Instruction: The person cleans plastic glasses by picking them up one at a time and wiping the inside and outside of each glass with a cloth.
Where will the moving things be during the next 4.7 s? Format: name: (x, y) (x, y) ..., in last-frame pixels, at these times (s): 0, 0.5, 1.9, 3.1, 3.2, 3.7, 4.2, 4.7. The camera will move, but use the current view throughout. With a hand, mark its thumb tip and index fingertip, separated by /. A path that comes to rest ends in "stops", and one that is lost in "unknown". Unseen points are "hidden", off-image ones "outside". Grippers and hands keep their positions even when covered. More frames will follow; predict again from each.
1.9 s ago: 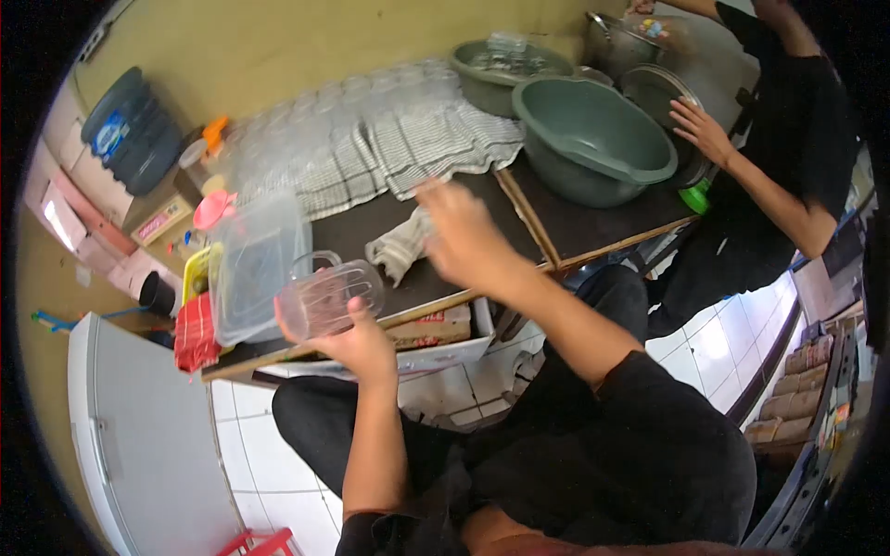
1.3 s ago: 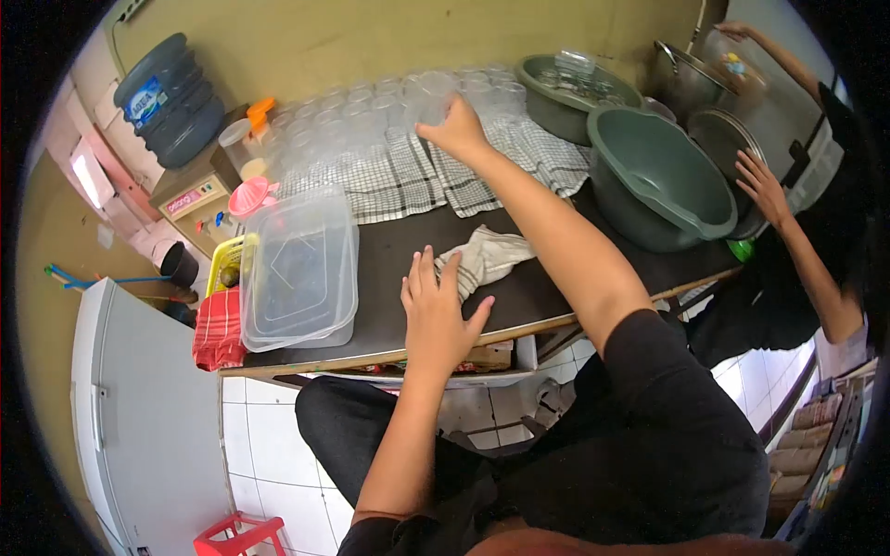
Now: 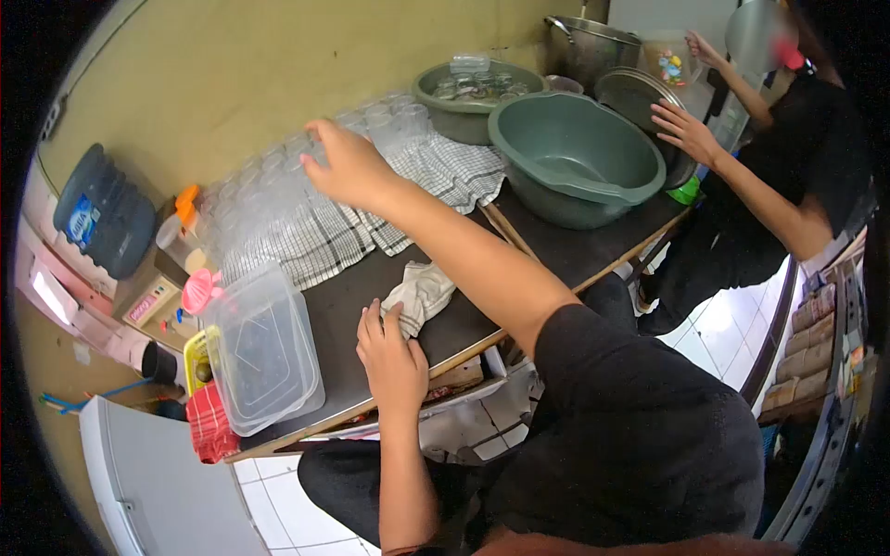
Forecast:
beige wiping cloth: (420, 293) (471, 287) (482, 251) (476, 260) (476, 260) (441, 230) (415, 191) (398, 221)
clear plastic mug: (470, 67) (470, 67) (467, 62) (363, 195) (351, 199) (349, 206) (384, 214) hidden
left hand: (411, 342)/(396, 309) (481, 281)/(470, 267) (501, 238)/(517, 244) (388, 208)/(346, 192) (378, 206)/(338, 198) (355, 208)/(332, 203) (373, 199)/(381, 192) (357, 206)/(369, 196)
right hand: (307, 166)/(317, 130) (551, 154)/(547, 125) (477, 54)/(477, 52) (411, 198)/(412, 166) (427, 214)/(425, 180) (436, 205)/(432, 212) (407, 195)/(403, 176) (422, 165)/(415, 188)

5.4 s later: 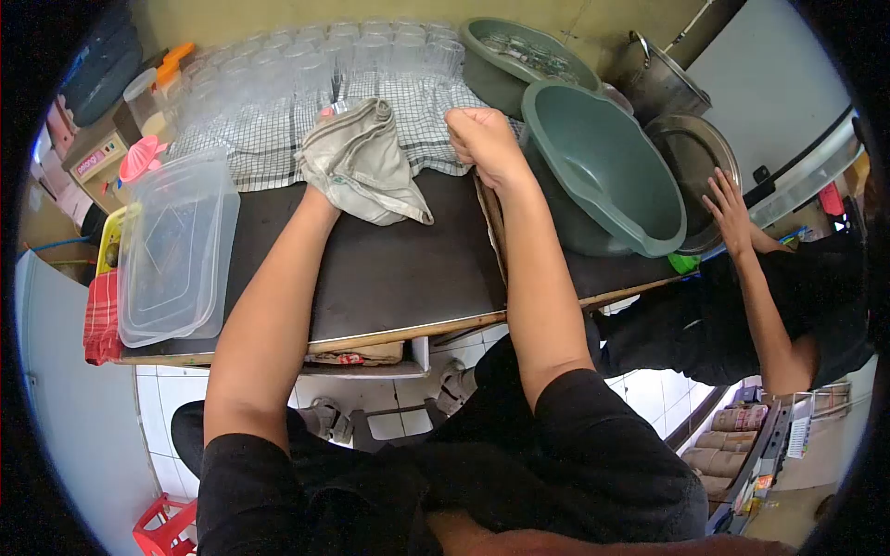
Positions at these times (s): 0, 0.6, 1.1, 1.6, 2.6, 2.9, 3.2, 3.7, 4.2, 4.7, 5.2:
beige wiping cloth: (362, 161) (361, 165) (360, 165) (360, 163) (390, 139) (396, 136) (394, 134) (427, 157) (402, 158) (354, 151) (406, 160)
clear plastic mug: hidden hidden hidden hidden (350, 149) (366, 160) (372, 156) (384, 151) (360, 140) (365, 138) (370, 137)
left hand: (325, 110)/(370, 106) (328, 107)/(373, 107) (329, 106)/(373, 108) (332, 107)/(376, 107) (335, 104)/(370, 105) (356, 116)/(388, 122) (367, 119)/(376, 114) (401, 140)/(389, 141) (373, 132)/(371, 130) (310, 110)/(351, 119) (385, 131)/(370, 130)
right hand: (446, 116)/(465, 136) (443, 119)/(464, 139) (441, 120)/(462, 140) (409, 130)/(419, 128) (425, 109)/(404, 102) (412, 121)/(423, 111) (400, 115)/(415, 117) (438, 109)/(427, 121) (415, 114)/(417, 128) (378, 127)/(380, 129) (423, 112)/(405, 129)

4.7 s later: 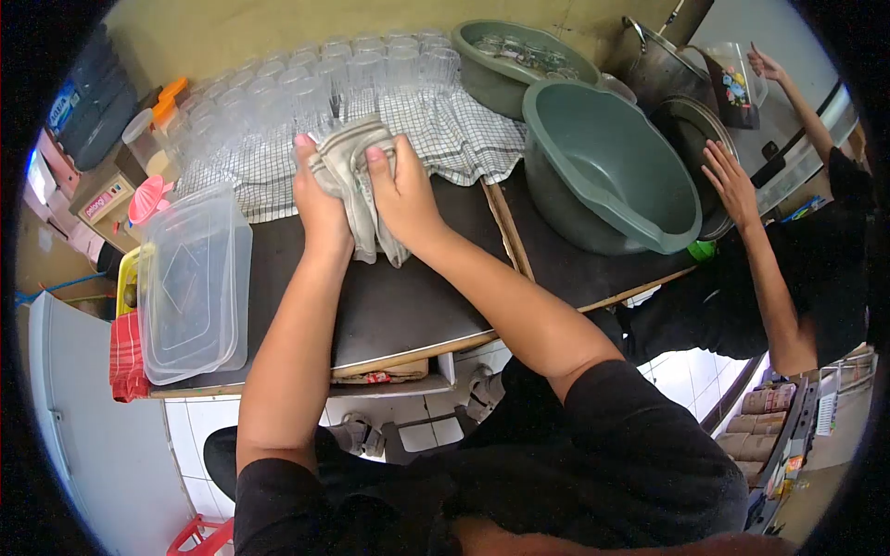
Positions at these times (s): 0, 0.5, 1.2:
beige wiping cloth: (357, 181) (413, 184) (414, 184)
left hand: (309, 140)/(352, 144) (388, 152)/(373, 152) (395, 155)/(382, 154)
right hand: (380, 149)/(383, 150) (424, 129)/(408, 147) (433, 125)/(424, 142)

